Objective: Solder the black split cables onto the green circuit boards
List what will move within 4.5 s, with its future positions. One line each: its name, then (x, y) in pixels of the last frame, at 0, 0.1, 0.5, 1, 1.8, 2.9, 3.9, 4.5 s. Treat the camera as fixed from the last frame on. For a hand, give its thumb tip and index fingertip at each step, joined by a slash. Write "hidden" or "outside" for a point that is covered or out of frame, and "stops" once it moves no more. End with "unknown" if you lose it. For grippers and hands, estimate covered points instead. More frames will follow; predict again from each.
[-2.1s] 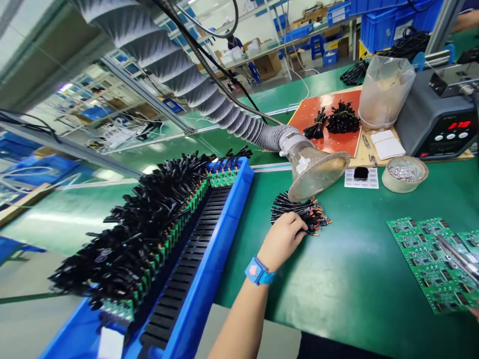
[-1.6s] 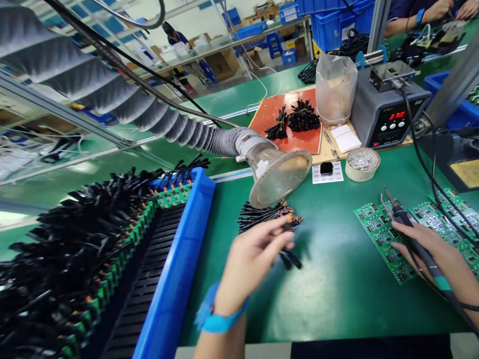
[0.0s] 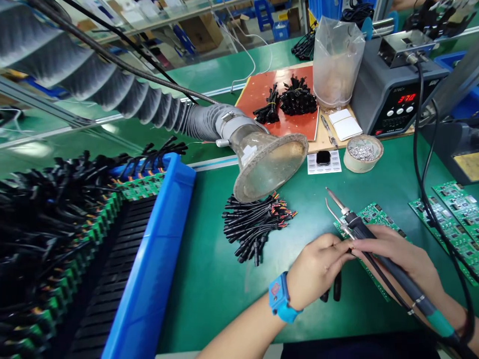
soldering iron: (383, 261) (388, 261) (405, 258) (403, 285) (377, 287) (390, 291) (389, 289) (385, 288)
black split cable: (336, 284) (335, 290) (332, 276) (328, 238) (332, 236) stops
green circuit board strip: (389, 227) (388, 230) (385, 238) stops
left hand: (352, 258)/(361, 251) (349, 255)/(358, 251) (345, 245)/(337, 252) (332, 241)/(336, 230) stops

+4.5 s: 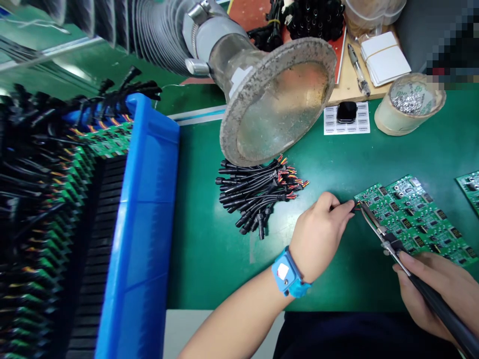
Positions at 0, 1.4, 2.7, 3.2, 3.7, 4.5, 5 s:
soldering iron: (415, 274) (412, 273) (410, 279) (402, 280) (410, 275) (417, 272) (411, 277)
black split cable: (351, 208) (351, 208) (341, 213) (343, 209) (343, 210) (339, 216) (342, 214)
left hand: (349, 216)/(351, 202) (347, 214)/(352, 201) (346, 219)/(347, 198) (345, 216)/(349, 204) (345, 216)/(349, 204) (346, 221)/(341, 216) (349, 218)/(345, 215)
right hand: (400, 274)/(394, 255) (397, 268)/(391, 251) (396, 278)/(388, 264) (387, 277)/(378, 263) (393, 272)/(385, 257) (409, 287)/(408, 277) (404, 288)/(395, 272)

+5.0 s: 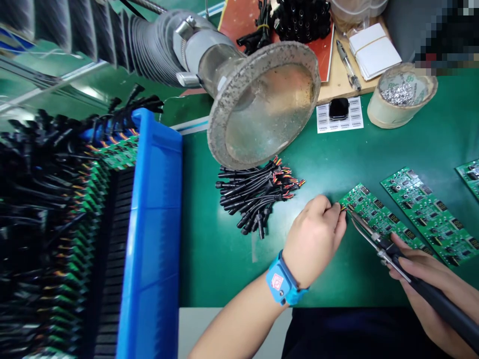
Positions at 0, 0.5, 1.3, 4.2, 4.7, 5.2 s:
soldering iron: (410, 271) (407, 269) (411, 270) (423, 265) (422, 254) hidden
black split cable: (339, 210) (339, 209) (332, 217) (338, 216) (322, 217) (322, 217)
left hand: (345, 215)/(343, 212) (346, 214)/(342, 212) (344, 216)/(345, 210) (341, 219)/(348, 211) (305, 201)/(302, 199) (276, 203)/(274, 199)
right hand: (404, 282)/(393, 266) (403, 280)/(391, 263) (407, 291)/(400, 272) (416, 280)/(409, 268) (413, 266)/(414, 251) unknown

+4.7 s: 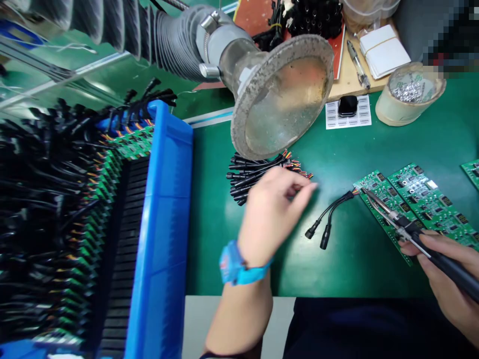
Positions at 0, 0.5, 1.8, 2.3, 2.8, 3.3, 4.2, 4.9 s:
soldering iron: (427, 244) hidden (435, 228) (430, 238) (445, 237) (423, 274) (415, 269) (416, 269)
black split cable: hidden (274, 190) (372, 246) (369, 250) (356, 241) (349, 223) (349, 219) (348, 218)
left hand: (314, 192)/(311, 190) (283, 195)/(282, 191) (400, 237)/(380, 225) (385, 240)/(381, 234) (373, 218)/(359, 207) (356, 215)/(354, 208) stops

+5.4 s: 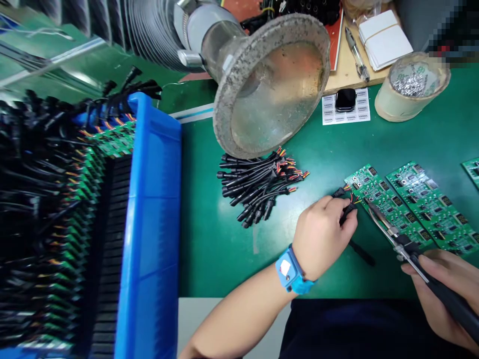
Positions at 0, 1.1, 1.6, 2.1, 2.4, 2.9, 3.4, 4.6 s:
soldering iron: (423, 269) (415, 268) (414, 267) (410, 265) (416, 263) (426, 262) hidden (432, 266)
black split cable: (345, 219) (347, 215) (347, 214) (348, 212) (349, 211) (350, 211) (350, 238) (336, 218)
left hand: (352, 213)/(351, 206) (352, 212)/(352, 200) (353, 211)/(351, 200) (355, 210)/(353, 199) (356, 210)/(352, 199) (355, 209)/(352, 202) (352, 221)/(355, 199) (342, 227)/(344, 214)
right hand: (414, 278)/(402, 266) (404, 271)/(394, 256) (403, 272)/(392, 256) (400, 270)/(388, 251) (403, 270)/(392, 255) (416, 277)/(408, 259) unknown

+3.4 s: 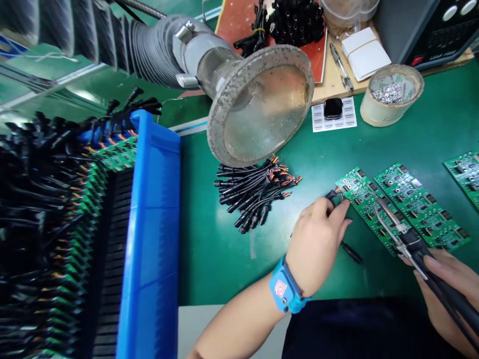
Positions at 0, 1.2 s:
black split cable: (344, 239) (329, 220)
left hand: (345, 223)/(347, 201) (335, 229)/(336, 216)

